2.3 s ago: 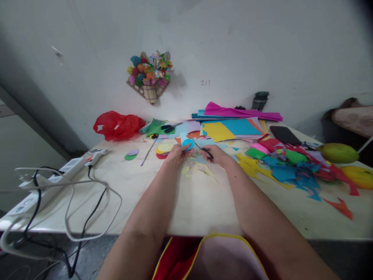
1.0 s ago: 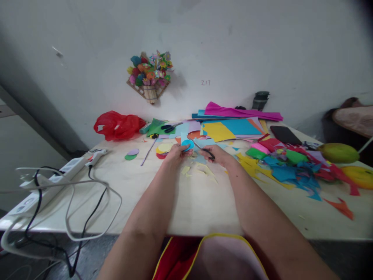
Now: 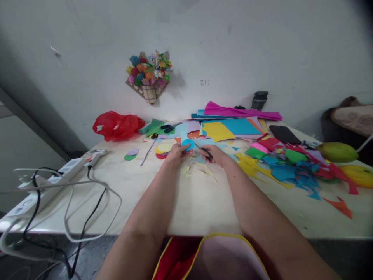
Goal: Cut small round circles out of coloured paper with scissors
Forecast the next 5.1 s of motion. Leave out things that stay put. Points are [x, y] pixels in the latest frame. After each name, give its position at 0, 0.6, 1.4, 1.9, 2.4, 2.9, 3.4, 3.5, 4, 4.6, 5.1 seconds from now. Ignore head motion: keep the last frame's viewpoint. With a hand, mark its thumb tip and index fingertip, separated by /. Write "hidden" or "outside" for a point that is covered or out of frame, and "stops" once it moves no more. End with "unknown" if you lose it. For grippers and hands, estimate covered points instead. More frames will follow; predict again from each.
black-handled scissors: [203, 149] [203, 149] [204, 150] [204, 150] [204, 150] [204, 150] [207, 142] [207, 143] [206, 140] [207, 138] [205, 145]
bright blue paper circle: [188, 145] [188, 145] [187, 145] [187, 146] [187, 146] [187, 146] [193, 150] [196, 151] [197, 150] [194, 145] [185, 140]
small pale blue paper cutout: [184, 137] [184, 137] [184, 138] [185, 138] [184, 139] [185, 139] [193, 142] [196, 142] [198, 142] [200, 140] hidden
left hand: [192, 145]/[189, 146] [190, 145]/[189, 146] [192, 146]/[187, 148] [193, 147]/[187, 149] [192, 147]/[187, 150] [192, 147]/[187, 149] [199, 152]/[196, 149] [202, 154]/[198, 149] [202, 151]/[198, 151] [199, 145]/[195, 145] [189, 139]/[186, 139]
right hand: [196, 152]/[201, 154] [198, 152]/[203, 154] [200, 154]/[203, 156] [198, 153]/[205, 154] [199, 155]/[205, 156] [200, 153]/[204, 156] [198, 147]/[203, 143] [197, 148]/[203, 142] [198, 145]/[203, 139] [199, 142]/[204, 138] [196, 145]/[201, 147]

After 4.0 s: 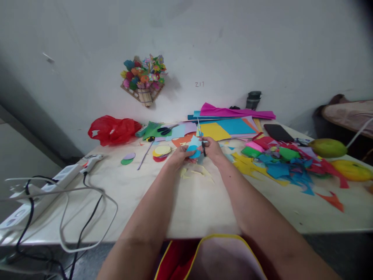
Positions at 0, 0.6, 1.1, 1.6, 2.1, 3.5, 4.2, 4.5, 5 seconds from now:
black-handled scissors: [202, 142] [203, 139] [202, 146] [199, 152] stops
bright blue paper circle: [194, 152] [191, 147] [182, 142] stops
left hand: [199, 152]/[195, 153] [195, 146]/[192, 146] [186, 141]/[182, 141] stops
right hand: [195, 147]/[200, 141] [195, 143]/[200, 140] [193, 147]/[198, 148] [191, 153]/[196, 154] stops

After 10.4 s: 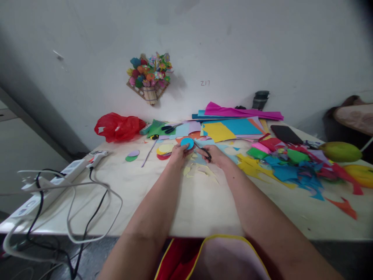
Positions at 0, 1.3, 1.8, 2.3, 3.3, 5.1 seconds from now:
bright blue paper circle: [187, 144] [188, 144] [187, 144] [187, 142] [193, 144] [204, 139]
left hand: [190, 144]/[190, 142] [191, 144]/[190, 143] [191, 145]/[189, 142] [190, 141]/[188, 143] [191, 141]/[190, 145] [174, 141]/[175, 144]
right hand: [193, 152]/[201, 154] [192, 152]/[203, 153] [193, 152]/[203, 154] [195, 151]/[201, 152] [202, 150]/[201, 153] [205, 143]/[203, 141]

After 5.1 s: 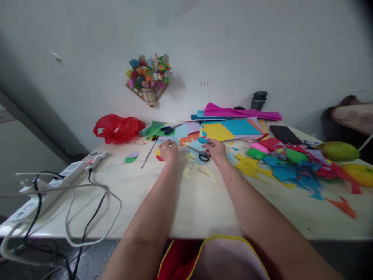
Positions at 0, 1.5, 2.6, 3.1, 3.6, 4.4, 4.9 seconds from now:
black-handled scissors: [200, 153] [199, 150] [206, 144] hidden hidden hidden hidden
bright blue paper circle: [203, 140] [207, 141] [223, 134] hidden hidden hidden hidden
large pale blue paper sheet: [199, 148] [199, 148] [203, 150] [206, 150] [202, 143] [200, 137] [205, 128]
left hand: [173, 142]/[175, 145] [189, 142]/[185, 142] [194, 152]/[187, 148] [193, 153]/[189, 149] [184, 139]/[181, 140] [185, 138]/[178, 136] [197, 138]/[194, 144]
right hand: [204, 144]/[202, 142] [204, 154]/[205, 142] [207, 141]/[222, 132] [218, 141]/[232, 132] [216, 144]/[230, 133] [213, 138]/[220, 145] [216, 133]/[219, 141]

